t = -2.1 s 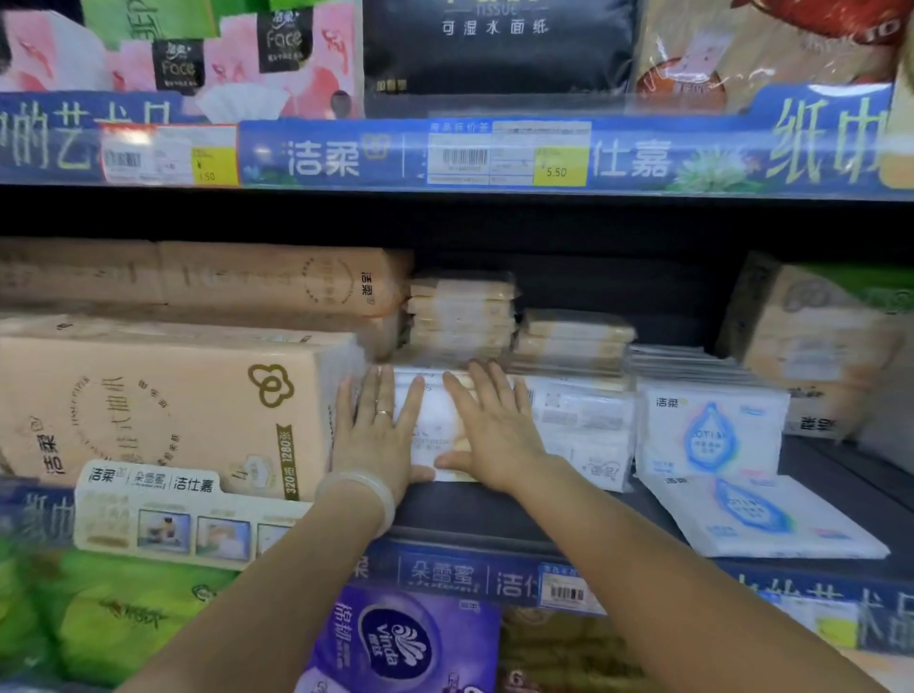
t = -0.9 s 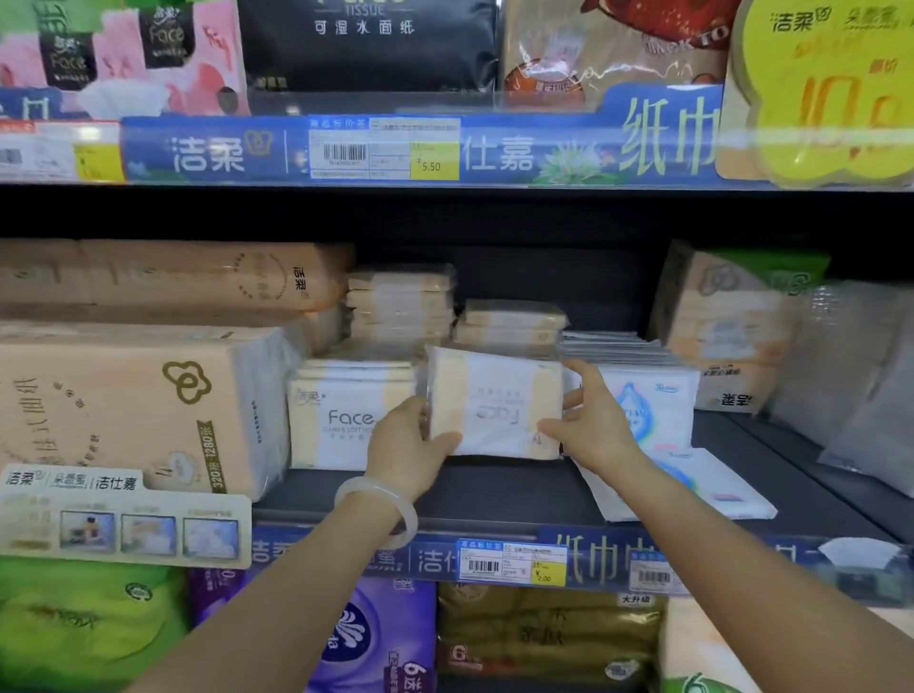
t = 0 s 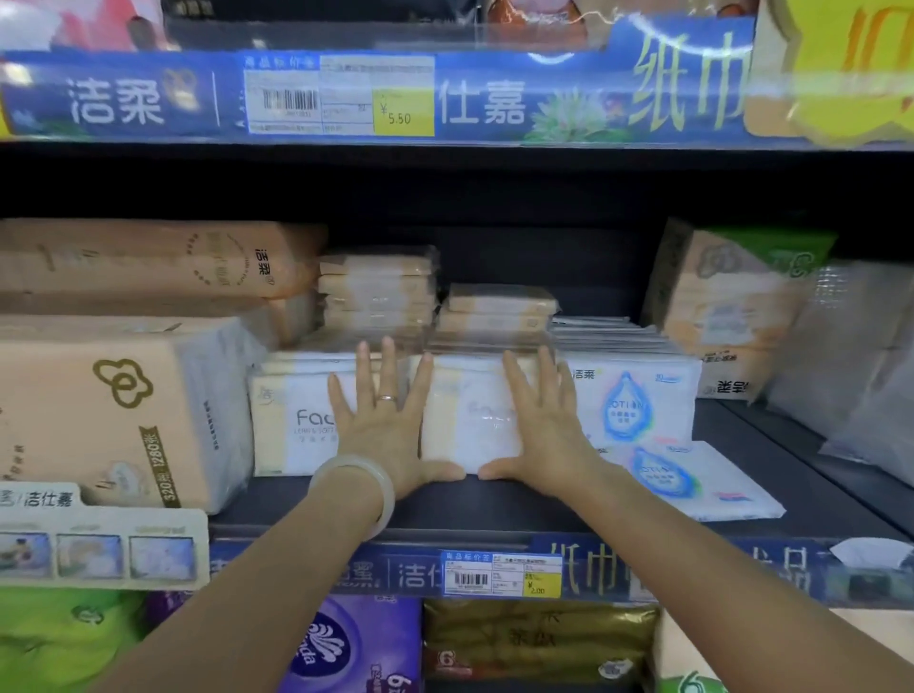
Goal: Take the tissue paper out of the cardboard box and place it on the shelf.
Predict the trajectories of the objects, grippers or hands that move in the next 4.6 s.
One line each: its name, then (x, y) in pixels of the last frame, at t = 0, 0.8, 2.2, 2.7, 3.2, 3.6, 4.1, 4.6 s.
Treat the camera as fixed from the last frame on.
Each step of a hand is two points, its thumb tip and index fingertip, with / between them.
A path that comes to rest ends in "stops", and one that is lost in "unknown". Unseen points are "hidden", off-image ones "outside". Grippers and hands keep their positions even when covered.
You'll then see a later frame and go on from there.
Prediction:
left hand: (467, 464)/(421, 350) (377, 462)/(340, 354) unknown
right hand: (473, 464)/(509, 343) (434, 451)/(439, 356) unknown

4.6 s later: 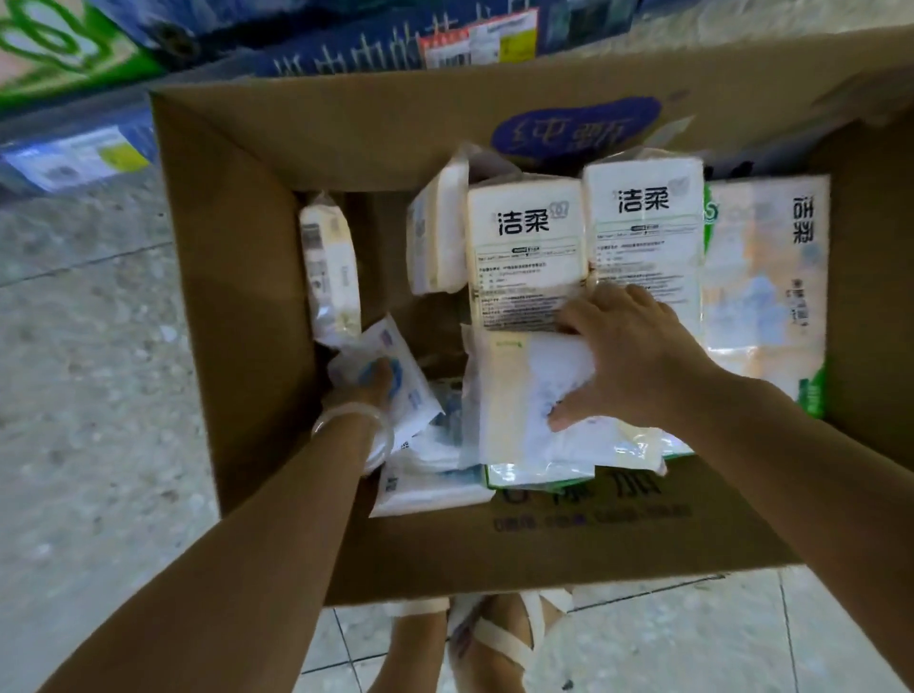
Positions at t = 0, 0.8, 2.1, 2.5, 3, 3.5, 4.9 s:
white tissue pack with blue droplet: (386, 381) (364, 317) hidden hidden hidden hidden hidden
cream and white Face tissue pack: (557, 400) (600, 346) hidden hidden hidden hidden hidden
left hand: (388, 355)/(354, 382) (406, 307)/(304, 240) unknown
right hand: (540, 425)/(547, 315) (556, 367)/(630, 279) unknown

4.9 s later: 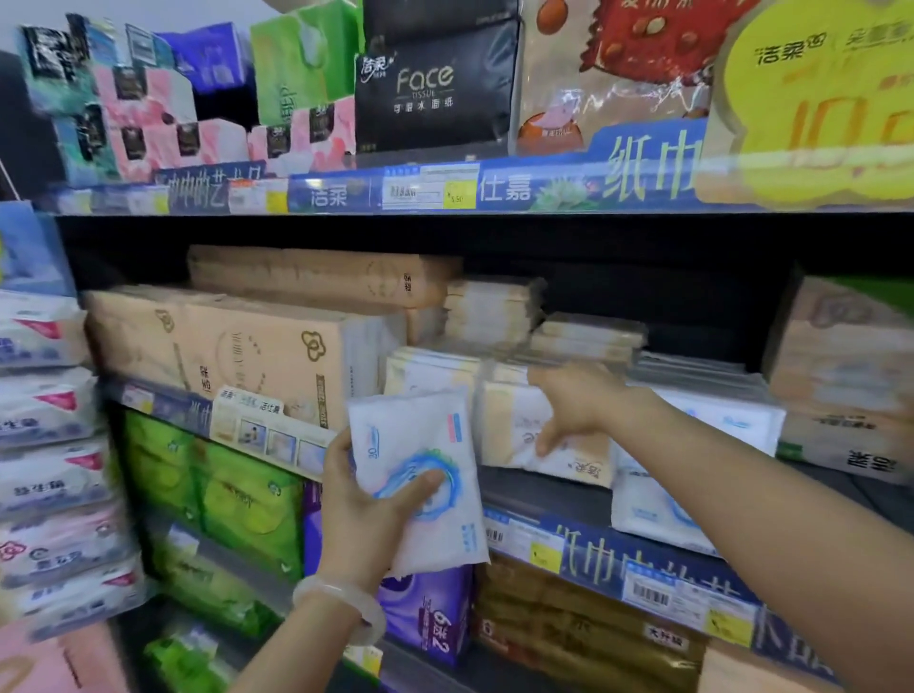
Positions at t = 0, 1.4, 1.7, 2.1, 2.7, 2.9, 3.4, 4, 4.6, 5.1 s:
white tissue pack with blue droplet: (678, 512) (678, 512) (697, 525) (699, 533) (691, 513) hidden hidden hidden hidden hidden
white tissue pack with blue droplet: (418, 481) (646, 405) (689, 446) (690, 516) (705, 507) (711, 467) (702, 461) (698, 458) (688, 449) (685, 450)
cream and white Face tissue pack: (550, 429) (595, 412) (595, 412) (595, 412) (595, 412) (595, 412) (595, 412) (567, 426) (545, 426) (535, 427)
left hand: (437, 477)/(381, 430) (663, 418)/(637, 344) (701, 468)/(728, 405) (711, 526)/(725, 476) (726, 519)/(702, 463) (728, 467)/(728, 407) (667, 489)/(686, 389) (562, 476)/(540, 356) (550, 468)/(551, 368) (569, 473)/(532, 359)
right hand: (535, 447)/(542, 393) (737, 525)/(792, 492) (731, 533)/(785, 496) (764, 571)/(771, 496) (746, 534)/(767, 517) (740, 498)/(776, 477) (732, 490)/(797, 493) (755, 504)/(802, 427) (638, 471)/(653, 391) (664, 470)/(795, 415)

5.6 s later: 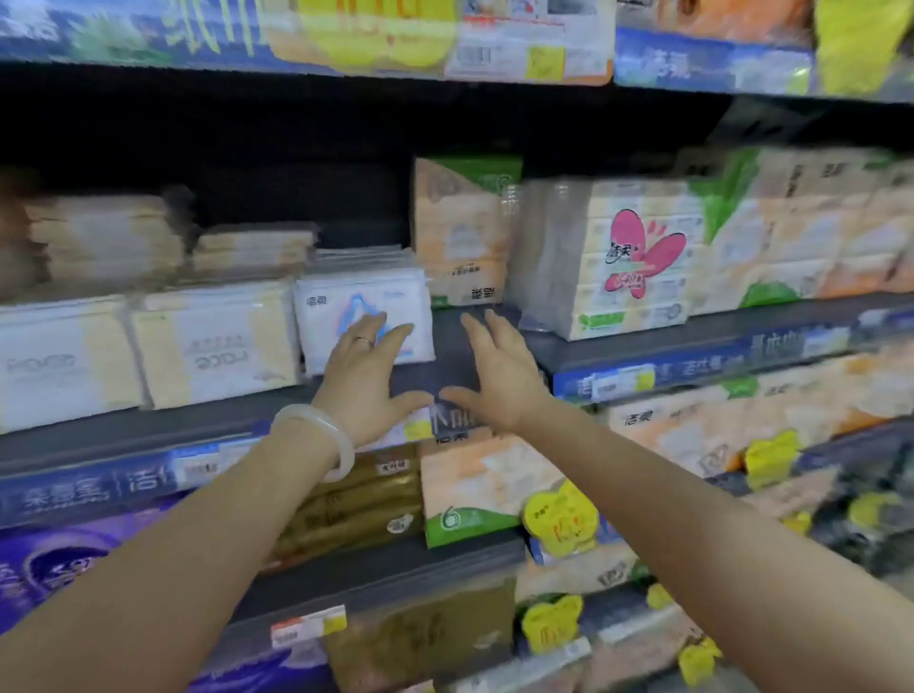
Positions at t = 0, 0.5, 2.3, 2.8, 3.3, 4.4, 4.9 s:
cream and white Face tissue pack: hidden hidden outside (872, 660) (826, 691) outside outside
cream and white Face tissue pack: hidden hidden (878, 658) (878, 658) (872, 661) outside outside
left hand: (434, 387)/(410, 315) (839, 611)/(808, 523) outside unknown
right hand: (438, 384)/(465, 307) (858, 624)/(896, 557) outside (903, 685)/(898, 683) (883, 685)/(875, 673) outside outside

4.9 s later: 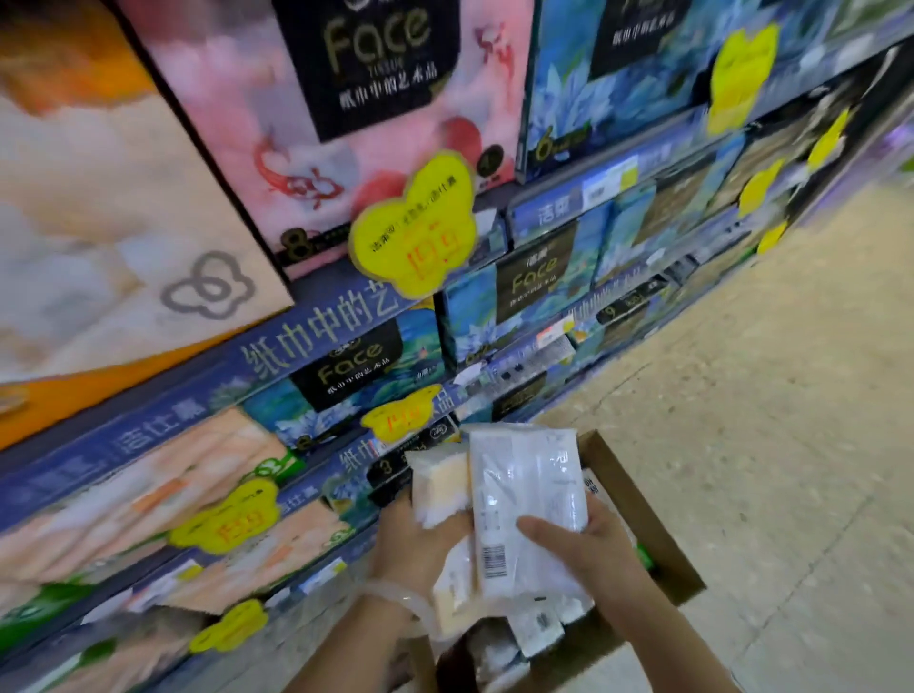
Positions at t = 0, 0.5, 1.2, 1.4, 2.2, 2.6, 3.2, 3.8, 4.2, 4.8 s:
cream and white Face tissue pack: (448, 536) outside hidden hidden hidden hidden hidden hidden hidden hidden
cream and white Face tissue pack: (528, 512) (362, 618) hidden hidden hidden hidden hidden hidden hidden hidden
left hand: (488, 513)/(466, 492) outside/(125, 688) unknown
right hand: (520, 528)/(527, 497) outside/(349, 550) unknown

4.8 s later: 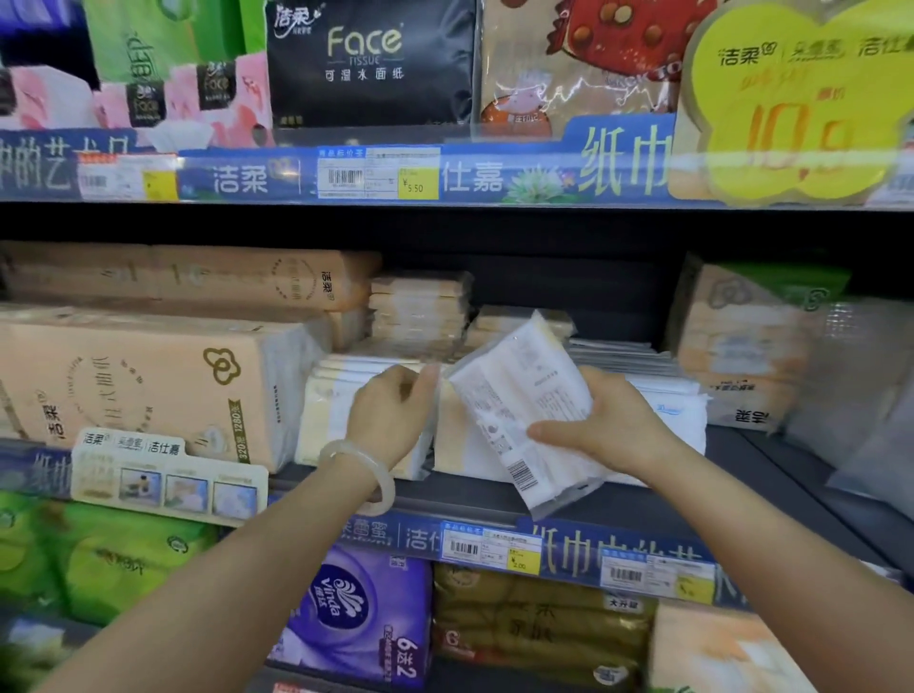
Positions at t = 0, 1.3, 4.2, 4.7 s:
cream and white Face tissue pack: (531, 414) (511, 435) hidden hidden
left hand: (432, 359)/(424, 392) (515, 447)/(495, 365) outside outside
right hand: (527, 428)/(540, 394) (523, 475)/(537, 412) unknown

